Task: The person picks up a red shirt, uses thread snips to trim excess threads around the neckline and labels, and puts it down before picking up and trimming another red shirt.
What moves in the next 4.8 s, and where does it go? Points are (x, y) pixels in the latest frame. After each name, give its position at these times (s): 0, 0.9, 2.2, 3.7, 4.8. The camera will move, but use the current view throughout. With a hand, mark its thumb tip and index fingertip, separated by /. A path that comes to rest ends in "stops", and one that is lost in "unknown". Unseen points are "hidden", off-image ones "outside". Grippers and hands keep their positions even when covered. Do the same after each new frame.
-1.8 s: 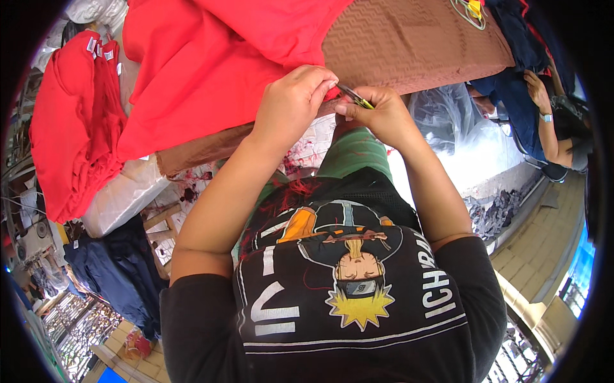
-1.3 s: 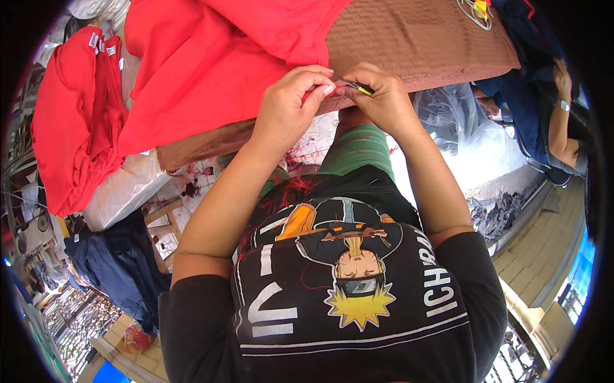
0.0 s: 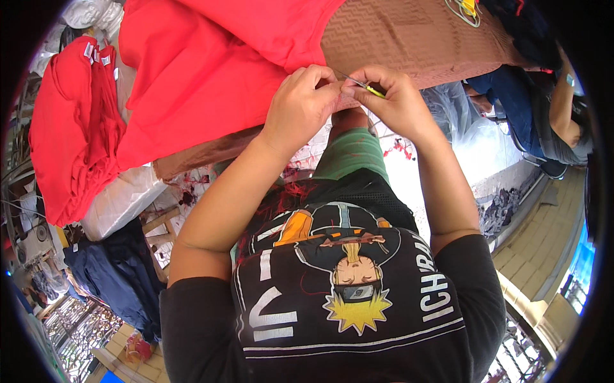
red shirt: (213, 65) (210, 71) (217, 76) (210, 83) (210, 83)
yellow-handled thread snips: (367, 88) (350, 88) (372, 106) (412, 45) (379, 53)
left hand: (336, 95)/(344, 86) (332, 82)/(330, 82) (325, 127)/(318, 115) (291, 124)/(288, 116) (305, 114)/(304, 98)
right hand: (349, 91)/(349, 85) (353, 88)/(364, 90) (362, 110)/(367, 102) (395, 59)/(395, 38) (381, 63)/(382, 41)

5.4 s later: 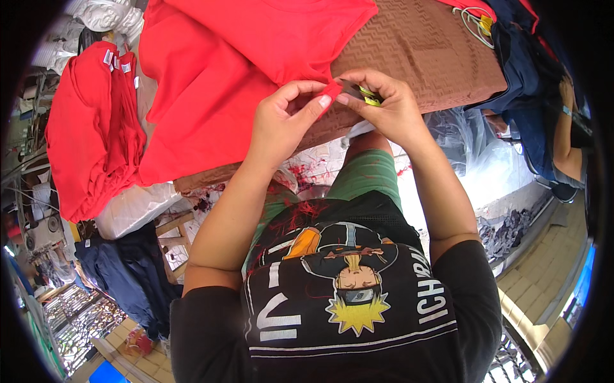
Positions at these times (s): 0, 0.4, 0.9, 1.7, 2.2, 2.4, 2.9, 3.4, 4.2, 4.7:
red shirt: (235, 72) (232, 70) (227, 72) (231, 75) (232, 76) (232, 77) (233, 76) (233, 70) (230, 76) (229, 83)
yellow-handled thread snips: (364, 94) (370, 83) (369, 85) (398, 93) (376, 110) (361, 115) (354, 113) (380, 77) (389, 110) (394, 116)
left hand: (321, 96)/(323, 84) (323, 99)/(323, 73) (318, 86)/(320, 83) (335, 111)/(337, 98) (323, 107)/(323, 104) (325, 107)/(326, 106) (323, 107)/(326, 107) (335, 126)/(337, 111) (333, 110)/(332, 82) (336, 118)/(334, 90)
right hand: (341, 96)/(341, 80) (343, 85)/(341, 81) (348, 91)/(355, 81) (381, 96)/(389, 83) (370, 121)/(376, 100) (361, 126)/(364, 104) (354, 121)/(360, 101) (355, 77)/(354, 94) (349, 106)/(349, 86) (357, 119)/(363, 88)

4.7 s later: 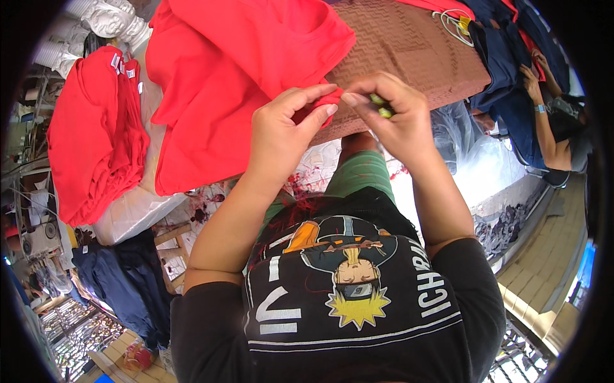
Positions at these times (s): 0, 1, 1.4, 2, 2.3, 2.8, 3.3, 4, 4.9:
red shirt: (235, 81) (237, 59) (243, 17) outside (269, 71) (276, 71) (276, 72) (278, 78) (274, 79)
yellow-handled thread snips: (380, 104) (409, 76) (407, 53) hidden (451, 84) (391, 89) (394, 69) (344, 98) (342, 104)
left hand: (330, 110)/(328, 86) (340, 73)/(334, 62) (382, 39)/(378, 23) unknown
right hand: (348, 109)/(352, 82) (391, 78)/(399, 65) (390, 41)/(386, 54) unknown

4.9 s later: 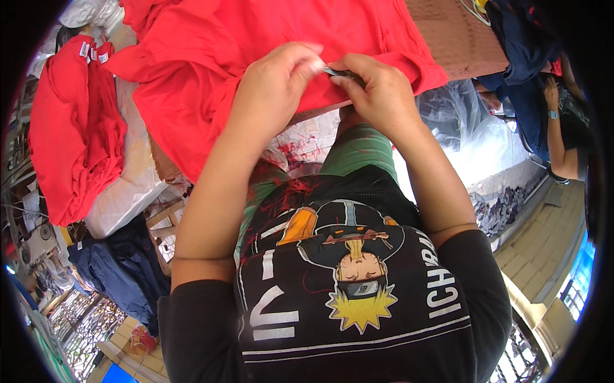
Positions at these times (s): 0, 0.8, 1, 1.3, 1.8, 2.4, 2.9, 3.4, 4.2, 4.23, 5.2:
red shirt: (259, 46) (219, 63) (222, 55) (266, 32) (268, 48) (259, 62) (248, 52) (249, 54) (248, 61) stops
yellow-handled thread snips: (343, 75) (400, 36) (444, 25) (462, 2) (428, 46) (355, 47) (359, 57) (367, 59) (367, 81) (365, 81) (357, 87)
left hand: (317, 62)/(311, 70) (243, 107)/(226, 99) (271, 91)/(258, 88) (251, 54)/(229, 12) (250, 77)/(245, 59) (318, 104)/(318, 100) (321, 65)/(326, 55) (326, 75)/(326, 65) (321, 78)/(322, 75) (321, 77)/(322, 75) (324, 71)/(324, 68)
right hand: (338, 78)/(339, 65) (369, 26)/(371, 9) (409, 9)/outside (449, 6)/outside (401, 33)/(400, 19) (332, 55)/(331, 56) (336, 64)/(334, 65) (335, 68)/(337, 56) (356, 88)/(358, 72) (356, 89)/(357, 74) (347, 92)/(350, 79)

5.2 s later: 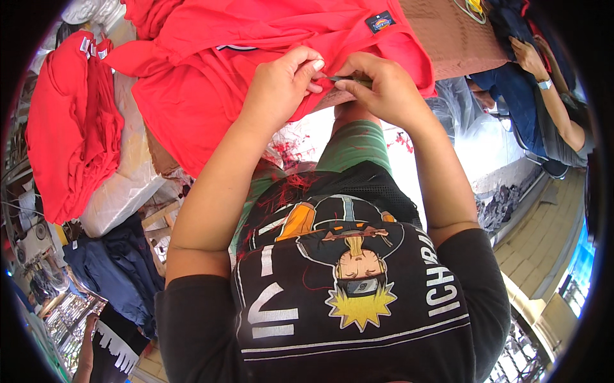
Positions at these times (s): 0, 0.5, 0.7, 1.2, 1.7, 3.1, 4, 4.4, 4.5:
red shirt: (245, 56) (260, 43) (260, 43) (255, 49) (245, 51) (252, 54) (242, 60) (320, 66) (252, 52)
yellow-handled thread snips: (351, 80) (387, 62) (371, 81) (366, 62) (364, 56) (369, 58) (359, 86) (403, 85) (360, 89)
left hand: (318, 66)/(318, 63) (277, 128)/(286, 116) (290, 110)/(299, 92) (322, 81)/(324, 55) (316, 55)/(307, 59) (334, 74)/(328, 73) (343, 82)/(329, 81) (293, 52)/(282, 91) (314, 83)/(318, 73)
right hand: (341, 86)/(344, 73) (367, 66)/(371, 51) (352, 85)/(351, 70) (345, 64)/(344, 63) (343, 58)/(335, 52) (351, 64)/(361, 49) (359, 92)/(358, 75) (375, 90)/(379, 77) (339, 95)/(343, 93)

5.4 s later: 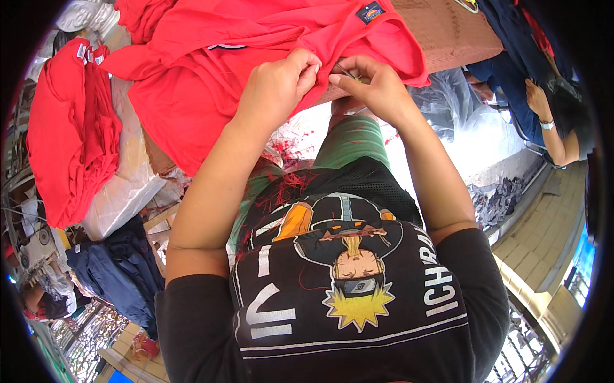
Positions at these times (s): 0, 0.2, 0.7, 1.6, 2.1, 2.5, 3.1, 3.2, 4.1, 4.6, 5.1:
red shirt: (242, 56) (242, 57) (241, 56) (240, 40) (219, 55) (225, 63) (243, 57) (243, 57) (249, 31) (247, 51) (248, 50)
yellow-handled thread snips: (353, 75) (352, 77) (337, 80) (356, 82) (368, 59) (371, 74) (335, 80) (332, 80) (374, 74) (358, 73) (353, 71)
left hand: (313, 71)/(309, 62) (313, 68)/(309, 63) (320, 75)/(313, 70) (290, 71)/(294, 54) (311, 57)/(304, 54) (304, 85)/(304, 77) (293, 79)/(291, 75) (293, 79)/(291, 75) (263, 72)/(284, 78) (310, 79)/(316, 68) (316, 82)/(313, 60)
right hand: (332, 75)/(339, 77) (341, 81)/(347, 65) (338, 85)/(341, 72) (335, 80)/(335, 69) (352, 62)/(356, 56) (352, 79)/(359, 59) (329, 87)/(328, 74) (328, 88)/(326, 74) (349, 73)/(355, 69) (335, 77)/(336, 74) (334, 73)/(337, 73)

